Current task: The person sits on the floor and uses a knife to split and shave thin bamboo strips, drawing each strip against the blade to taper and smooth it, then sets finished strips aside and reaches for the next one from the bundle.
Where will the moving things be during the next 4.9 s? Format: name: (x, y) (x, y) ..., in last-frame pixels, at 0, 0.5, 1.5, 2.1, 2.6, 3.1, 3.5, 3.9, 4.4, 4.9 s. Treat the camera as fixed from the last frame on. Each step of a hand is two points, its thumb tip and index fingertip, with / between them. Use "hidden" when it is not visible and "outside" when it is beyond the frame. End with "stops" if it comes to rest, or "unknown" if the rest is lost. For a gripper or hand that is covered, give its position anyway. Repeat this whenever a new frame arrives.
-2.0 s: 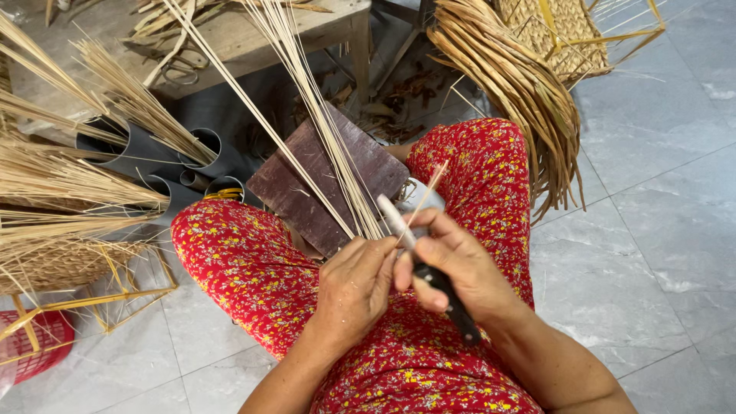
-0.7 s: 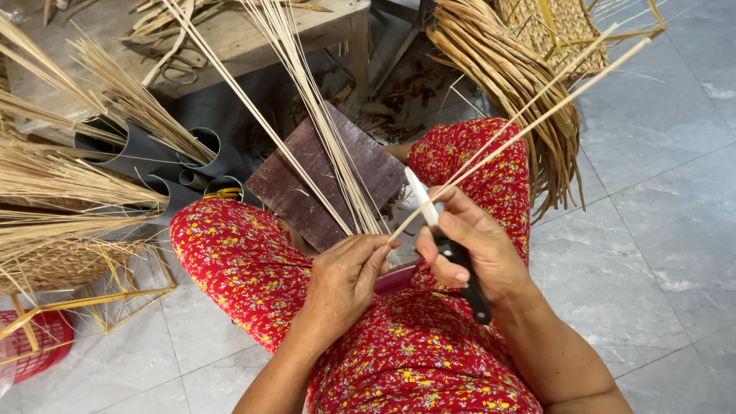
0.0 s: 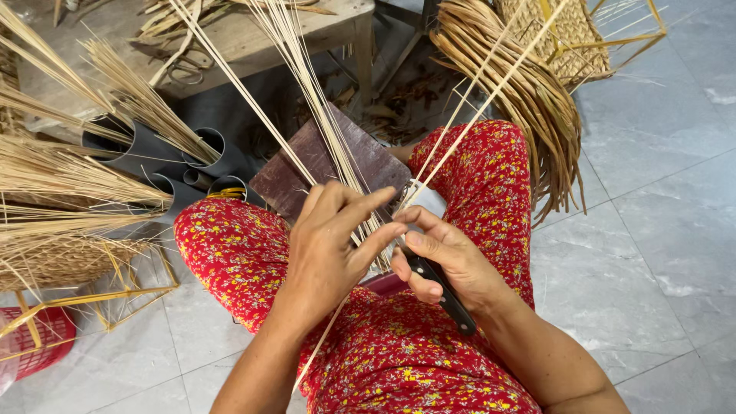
black-handled knife: (428, 271) (383, 306) (411, 273) (398, 284) (409, 269) (386, 288) (394, 277) (397, 271) (396, 267) (410, 263)
long thin bamboo strip: (403, 207) (384, 182) (386, 198) (379, 185) (401, 173) (366, 152) (322, 126) (322, 132) (327, 140) (320, 135)
left hand: (394, 230)/(385, 195) (406, 144)/(403, 142) (397, 185)/(392, 170) (390, 148)/(387, 147) (393, 196)/(390, 196) (368, 139)/(365, 142) (323, 117)/(325, 126) (331, 134)/(331, 137) (339, 136)/(340, 140) (325, 137)/(320, 130)
right hand: (414, 232)/(399, 223) (358, 280)/(345, 276) (389, 240)/(381, 236) (374, 257)/(370, 257) (383, 241)/(379, 239) (367, 269)/(363, 270) (373, 256)/(366, 255) (375, 252)/(367, 250) (376, 247)/(368, 246) (381, 238)/(373, 236)

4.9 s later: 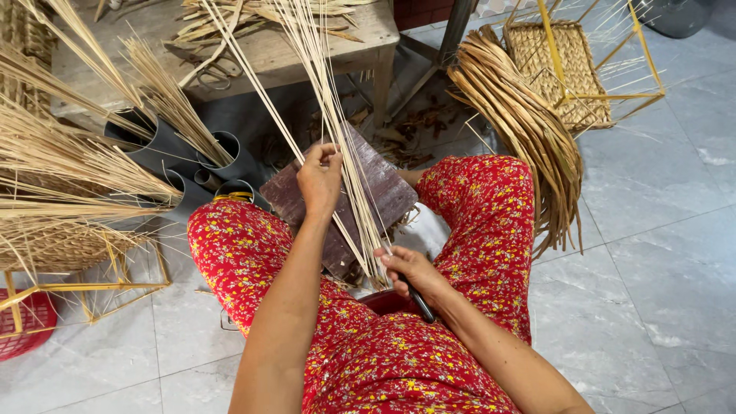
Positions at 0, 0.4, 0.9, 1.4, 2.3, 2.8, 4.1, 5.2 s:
black-handled knife: (407, 284) (423, 260) (425, 256) (429, 286) (441, 296) (443, 297) (444, 302) (440, 295)
long thin bamboo strip: (333, 149) (286, 203) (298, 325) (339, 293) (355, 298) (356, 295) (362, 296) (364, 294)
left hand: (338, 152)/(335, 145) (334, 209)/(331, 205) (362, 271)/(368, 258) (393, 240)/(396, 231) (403, 252)/(410, 232) (404, 250)/(411, 230) (408, 253)/(412, 238) (409, 253)/(412, 233)
right hand: (381, 256)/(373, 253) (417, 227)/(403, 222) (409, 238)/(399, 240) (428, 254)/(399, 244) (449, 259)/(426, 232) (451, 262)/(430, 232) (449, 266)/(425, 240) (443, 262)/(422, 237)

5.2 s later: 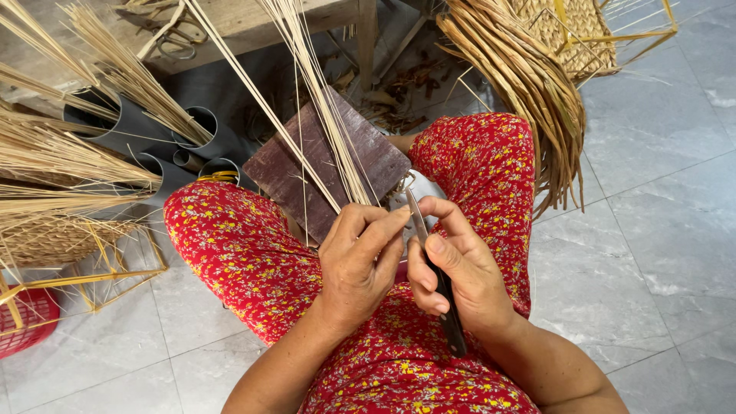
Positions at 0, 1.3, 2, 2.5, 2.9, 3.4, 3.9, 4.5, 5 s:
black-handled knife: (436, 271) (449, 256) (446, 254) (431, 266) (437, 260) (426, 264) (429, 262) stops
long thin bamboo strip: (357, 276) (370, 261) (394, 247) (397, 234) (401, 232) (398, 233) (404, 226) (407, 219) (424, 208)
left hand: (401, 229)/(403, 209) (402, 233)/(406, 219) (404, 234)/(409, 224) (398, 231)/(401, 222) (398, 239)/(402, 232) (394, 236)/(397, 227) (396, 236)/(397, 229) (383, 248)/(385, 241) (387, 247)/(389, 241)
right hand: (437, 237)/(415, 212) (450, 213)/(429, 201) (444, 211)/(428, 203) (422, 226)/(406, 222) (432, 220)/(416, 214) (419, 226)/(406, 222) (420, 222)/(406, 224) (422, 219)/(407, 217) (422, 219)/(405, 224)

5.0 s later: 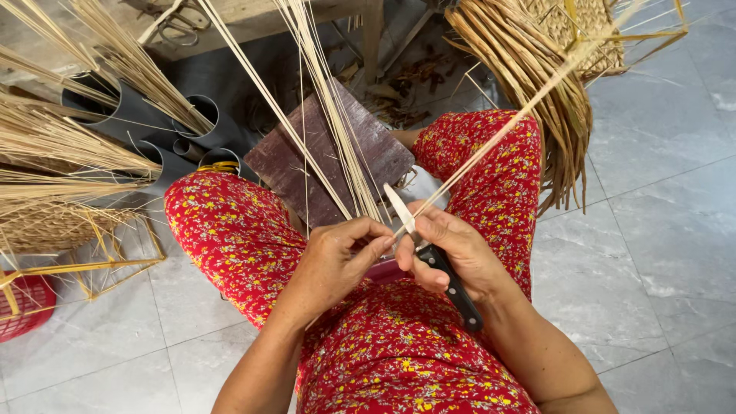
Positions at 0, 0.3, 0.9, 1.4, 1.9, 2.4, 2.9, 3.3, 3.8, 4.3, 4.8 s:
black-handled knife: (431, 256) (426, 263) (429, 265) (428, 258) (437, 253) (377, 303) (426, 232) (400, 202) (400, 207) (397, 170) (420, 166)
long thin bamboo strip: (428, 205) (412, 207) (414, 211) (410, 206) (428, 181) (386, 162) (353, 132) (359, 121) (334, 131) (346, 137) (338, 119)
fine bamboo sliver: hidden hidden hidden hidden hidden hidden hidden hidden (389, 61) (381, 67) (423, 45)
left hand: (389, 243)/(391, 237) (392, 235)/(388, 227) (389, 243)/(388, 240) (390, 228)/(372, 185) (426, 194)/(425, 187) (418, 59)/(411, 58) (352, 67)/(354, 77) (363, 98)/(366, 98) (326, 100)/(325, 93) (355, 123)/(353, 114) (342, 126)/(351, 117)
right hand: (425, 216)/(407, 221) (418, 224)/(397, 220) (423, 223)/(401, 221) (418, 217)/(404, 219) (423, 208)/(406, 204) (346, 276)/(346, 276) (408, 192)/(393, 188) (373, 169)/(376, 175) (383, 174)/(378, 171) (372, 153)/(374, 158) (403, 137)/(393, 140)

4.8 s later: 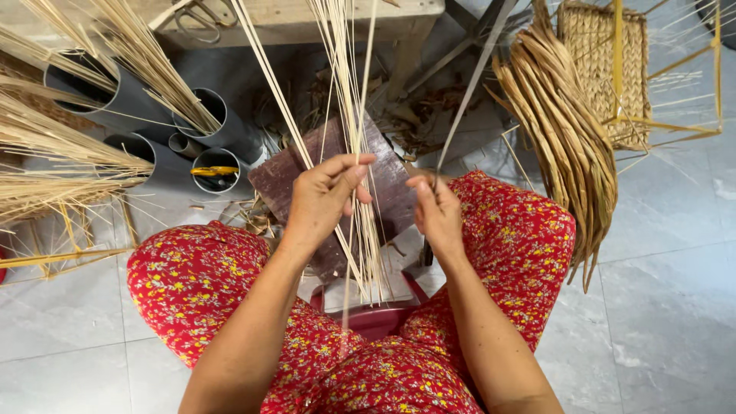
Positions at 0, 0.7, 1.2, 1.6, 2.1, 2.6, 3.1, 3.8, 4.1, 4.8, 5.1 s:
black-handled knife: (432, 219) (416, 207) (408, 198) (441, 234) (496, 239) (462, 277) (448, 333) (434, 344) stops
long thin bamboo strip: (359, 161) (331, 124) (331, 119) (243, 101) (254, 261) (269, 340) (334, 336) (350, 338) stops
fine bamboo sliver: (466, 101) (411, 77) (391, 81) (389, 108) stops
left hand: (363, 170)/(373, 160) (345, 152)/(347, 134) (347, 149)/(347, 127) (296, 132)/(290, 111) (260, 255)/(285, 254) (413, 280)/(424, 252) (403, 285)/(411, 273) (407, 295)/(413, 278) (409, 295)/(412, 277) (406, 294)/(411, 279) (408, 296)/(413, 284)
right hand: (421, 184)/(409, 184) (394, 167)/(386, 166) (394, 180)/(399, 164) (411, 208)/(401, 200) (475, 221)/(466, 215) (442, 267)/(436, 240) (458, 312)/(438, 260) (447, 318)/(430, 269) (446, 317)/(429, 269) (444, 321)/(429, 278) (444, 323)/(429, 284)

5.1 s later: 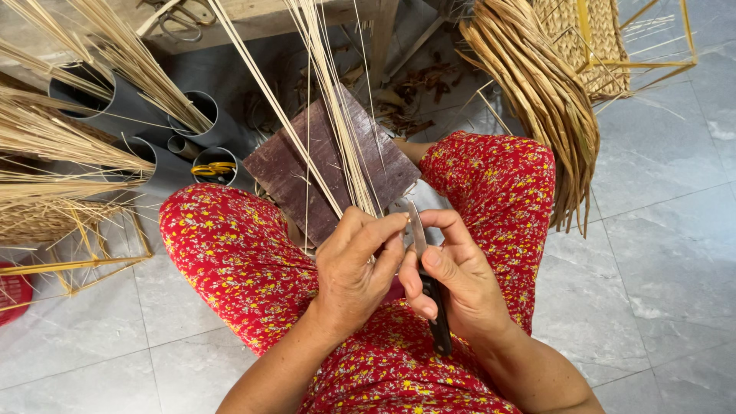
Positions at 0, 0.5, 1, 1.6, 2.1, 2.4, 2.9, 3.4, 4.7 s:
black-handled knife: (429, 278) (429, 277) (420, 272) (421, 270) (383, 308) (393, 271) (381, 283) (380, 279) (412, 237)
long thin bamboo strip: (354, 276) (355, 279) (349, 280) (343, 290) (342, 266) (361, 231) (364, 200) (361, 178) (346, 180)
left hand: (399, 234)/(400, 216) (401, 237)/(402, 220) (394, 232)/(389, 218) (387, 230)/(383, 208) (412, 146)/(403, 139) (396, 181)/(385, 142) (398, 135)/(394, 132) (374, 105)/(376, 105) (348, 170)/(352, 171)
right hand: (434, 250)/(418, 222) (432, 248)/(416, 224) (421, 238)/(405, 216) (418, 233)/(403, 218) (349, 284)/(343, 275) (372, 242)/(368, 235) (356, 258)/(350, 254) (359, 256)/(352, 253) (399, 203)/(395, 196)

